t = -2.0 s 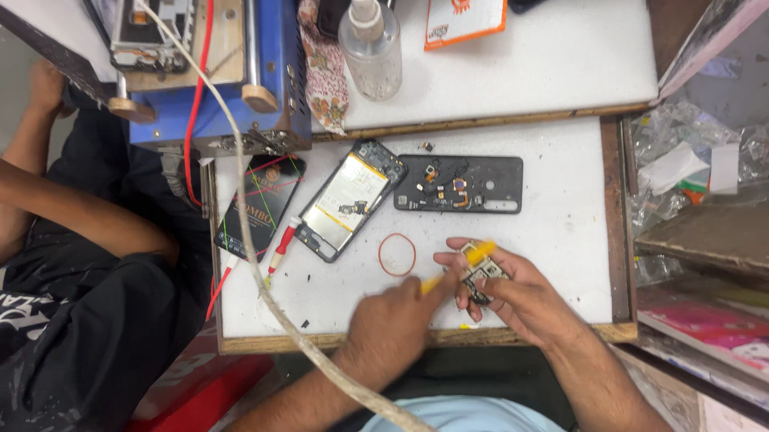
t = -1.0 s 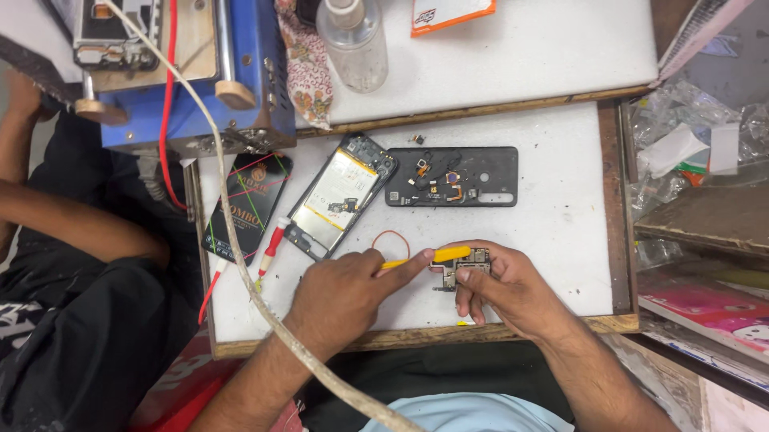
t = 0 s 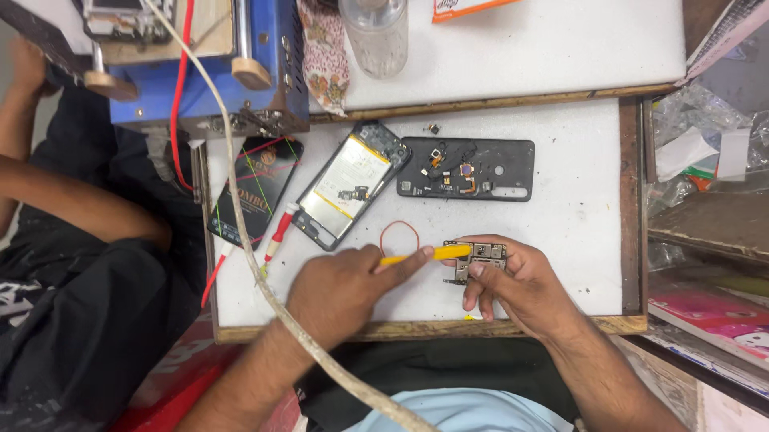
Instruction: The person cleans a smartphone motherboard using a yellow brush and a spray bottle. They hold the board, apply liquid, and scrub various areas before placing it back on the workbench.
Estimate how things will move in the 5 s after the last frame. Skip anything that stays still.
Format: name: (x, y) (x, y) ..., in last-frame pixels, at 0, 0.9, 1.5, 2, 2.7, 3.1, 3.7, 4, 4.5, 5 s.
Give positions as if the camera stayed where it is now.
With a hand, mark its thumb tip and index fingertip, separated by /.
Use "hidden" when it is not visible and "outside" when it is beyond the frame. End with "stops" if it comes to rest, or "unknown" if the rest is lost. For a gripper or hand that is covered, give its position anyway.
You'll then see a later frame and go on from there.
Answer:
smartphone motherboard: (478, 260) (484, 249) (481, 243) (485, 241) (480, 255) (480, 248) (480, 246) (483, 243) stops
yellow brush: (406, 258) hidden hidden (263, 156) (397, 263) (427, 260) (429, 272) (428, 262) (434, 264) (436, 267)
right hand: (479, 267)/(462, 247) (492, 255)/(471, 239) (493, 247)/(470, 225) (493, 247)/(469, 221) (489, 261)/(463, 241) (485, 261)/(460, 238) (484, 267)/(464, 231) (487, 264)/(466, 231) stops

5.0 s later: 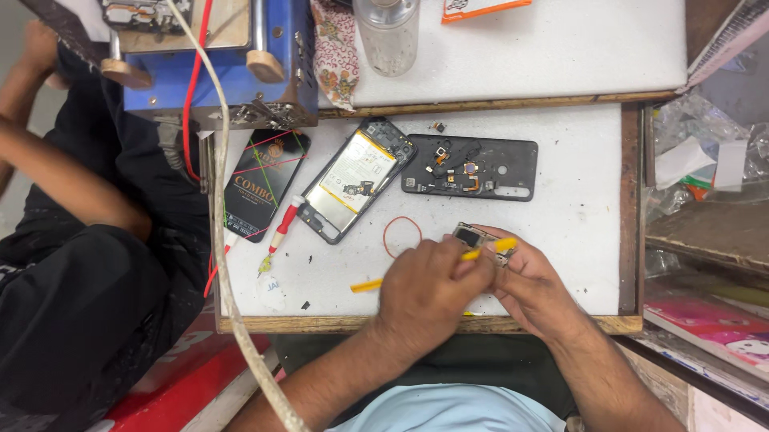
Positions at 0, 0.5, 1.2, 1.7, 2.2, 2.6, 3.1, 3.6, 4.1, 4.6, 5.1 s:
smartphone motherboard: (483, 241) (485, 245) (478, 230) (475, 229) (478, 229) (481, 234) (469, 249) (468, 265) (476, 263) (491, 257) (493, 247)
yellow brush: (435, 265) (379, 240) (465, 270) (478, 239) (480, 271) (451, 275) (424, 252) (481, 290) (462, 265) (429, 284) (459, 285)
left hand: (460, 266)/(477, 241) (408, 247)/(430, 210) (466, 297)/(479, 245) (478, 293)/(479, 237) (483, 291)/(484, 233) (449, 296)/(445, 246) (451, 268)/(443, 238) (475, 312)/(490, 259) (455, 283)/(461, 235) (426, 311)/(427, 257) (446, 324)/(453, 273)
right hand: (488, 265)/(469, 233) (491, 262)/(473, 226) (493, 257)/(468, 219) (489, 271)/(470, 215) (479, 285)/(472, 205) (485, 277)/(478, 209) (496, 258)/(485, 214) (568, 246)/(500, 233) (497, 278)/(464, 241) (533, 256)/(503, 245) (504, 262)/(493, 215)

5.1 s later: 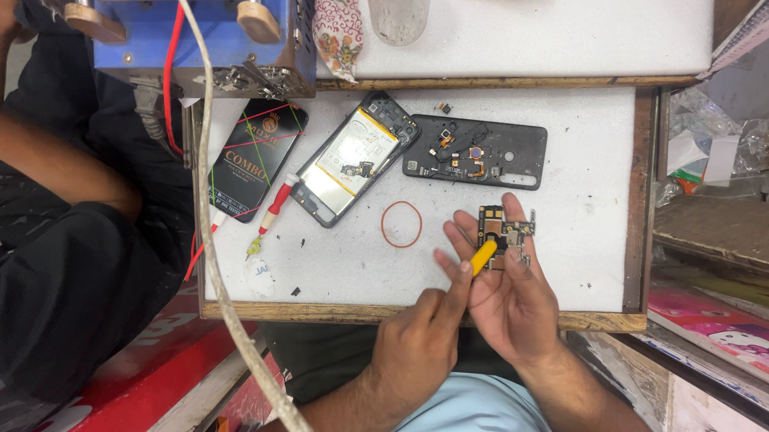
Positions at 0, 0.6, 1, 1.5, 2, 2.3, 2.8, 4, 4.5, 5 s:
smartphone motherboard: (505, 236) (510, 236) (504, 235) (509, 230) (512, 235) (498, 236) (476, 262) (483, 257) (483, 259) (478, 256)
yellow brush: (466, 276) (464, 279) (457, 242) (471, 283) (454, 269) (458, 269) (440, 246) (429, 241) (463, 251) (464, 269)
left hand: (449, 316)/(462, 263) (466, 307)/(468, 247) (470, 301)/(466, 241) (472, 301)/(475, 241) (435, 329)/(445, 270) (427, 292)/(479, 254) (408, 269)/(464, 248) (410, 266)/(461, 240) (422, 268)/(471, 248) (423, 280)/(474, 253)
right hand: (517, 253)/(505, 203) (510, 251)/(486, 209) (508, 250)/(487, 209) (513, 248)/(486, 208) (538, 245)/(521, 193) (530, 247)/(494, 201) (482, 283)/(458, 225) (495, 282)/(461, 224) (491, 287)/(455, 231) (493, 283)/(461, 224)

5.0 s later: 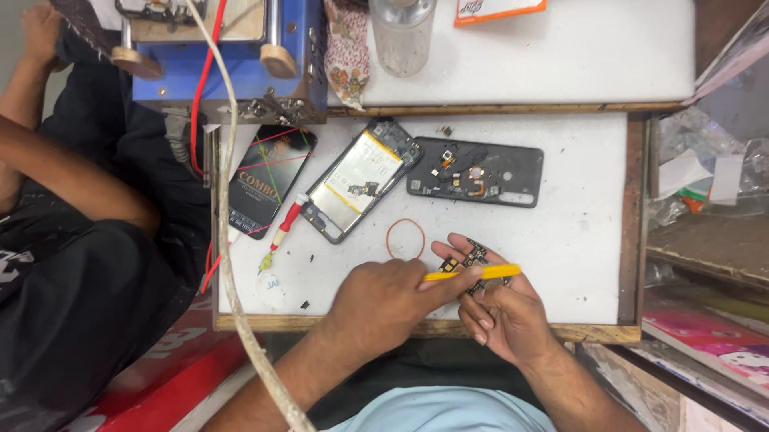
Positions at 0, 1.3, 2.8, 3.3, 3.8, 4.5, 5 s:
smartphone motherboard: (473, 268) (451, 241) (460, 306) (474, 320) (491, 337) (465, 243) (465, 247)
yellow brush: (449, 275) (452, 311) (639, 26) stops
left hand: (421, 289)/(466, 264) (422, 341)/(439, 301) (409, 295)/(459, 292) (451, 367)/(489, 359) (455, 358)/(459, 328) (434, 269)/(433, 234) (443, 271)/(440, 242)
right hand: (487, 292)/(457, 238) (491, 312)/(490, 276) (497, 299)/(487, 277) (532, 382)/(521, 353) (547, 321)/(529, 277) (465, 255)/(465, 229) (465, 250)/(459, 234)

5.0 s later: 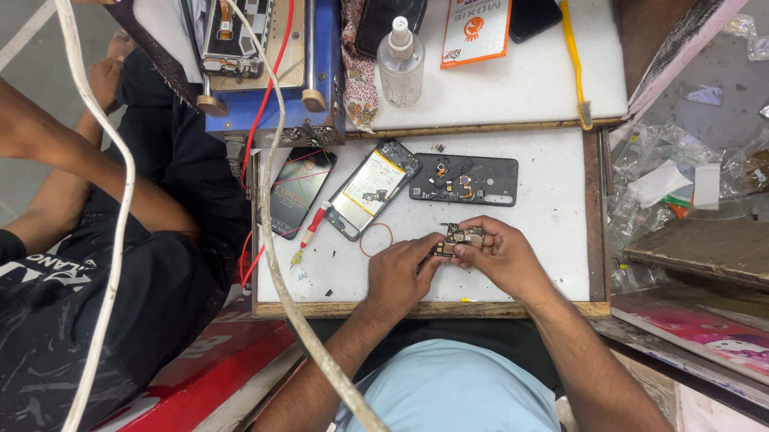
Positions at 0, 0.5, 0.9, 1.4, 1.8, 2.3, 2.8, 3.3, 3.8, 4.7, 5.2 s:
smartphone motherboard: (460, 241) (459, 241) (480, 222) (481, 214) (482, 212) (488, 215) (488, 215) (488, 215) (488, 215) (490, 215) (481, 205)
small metal camera bracket: (440, 169) (440, 169) (440, 169) (446, 170) (452, 218) (454, 224) (441, 228) (441, 226) (441, 224) (455, 205) (455, 205)
red and white screwdriver: (312, 226) (312, 226) (312, 226) (312, 226) (312, 226) (312, 226) (315, 220) (319, 216) (328, 204) stops
metal tweezers: hidden hidden hidden hidden hidden hidden hidden hidden hidden (316, 115) (295, 107)
left hand: (441, 258)/(438, 234) (443, 256)/(439, 232) (423, 210)/(421, 188) (443, 165)/(435, 158) (438, 226)/(442, 213) (431, 236)/(437, 219) (327, 206)/(322, 191) (323, 218)/(308, 205) (316, 123)/(300, 104) (304, 109)/(300, 112) (287, 118)/(295, 118)
right hand: (459, 241)/(455, 230) (460, 240)/(455, 234) (488, 224)/(488, 199) (507, 219)/(501, 206) (486, 232)/(485, 217) (471, 240)/(476, 219) (458, 248)/(458, 228) (457, 247)/(457, 227) (458, 246)/(460, 228) (508, 211)/(507, 201) (520, 217)/(517, 210)

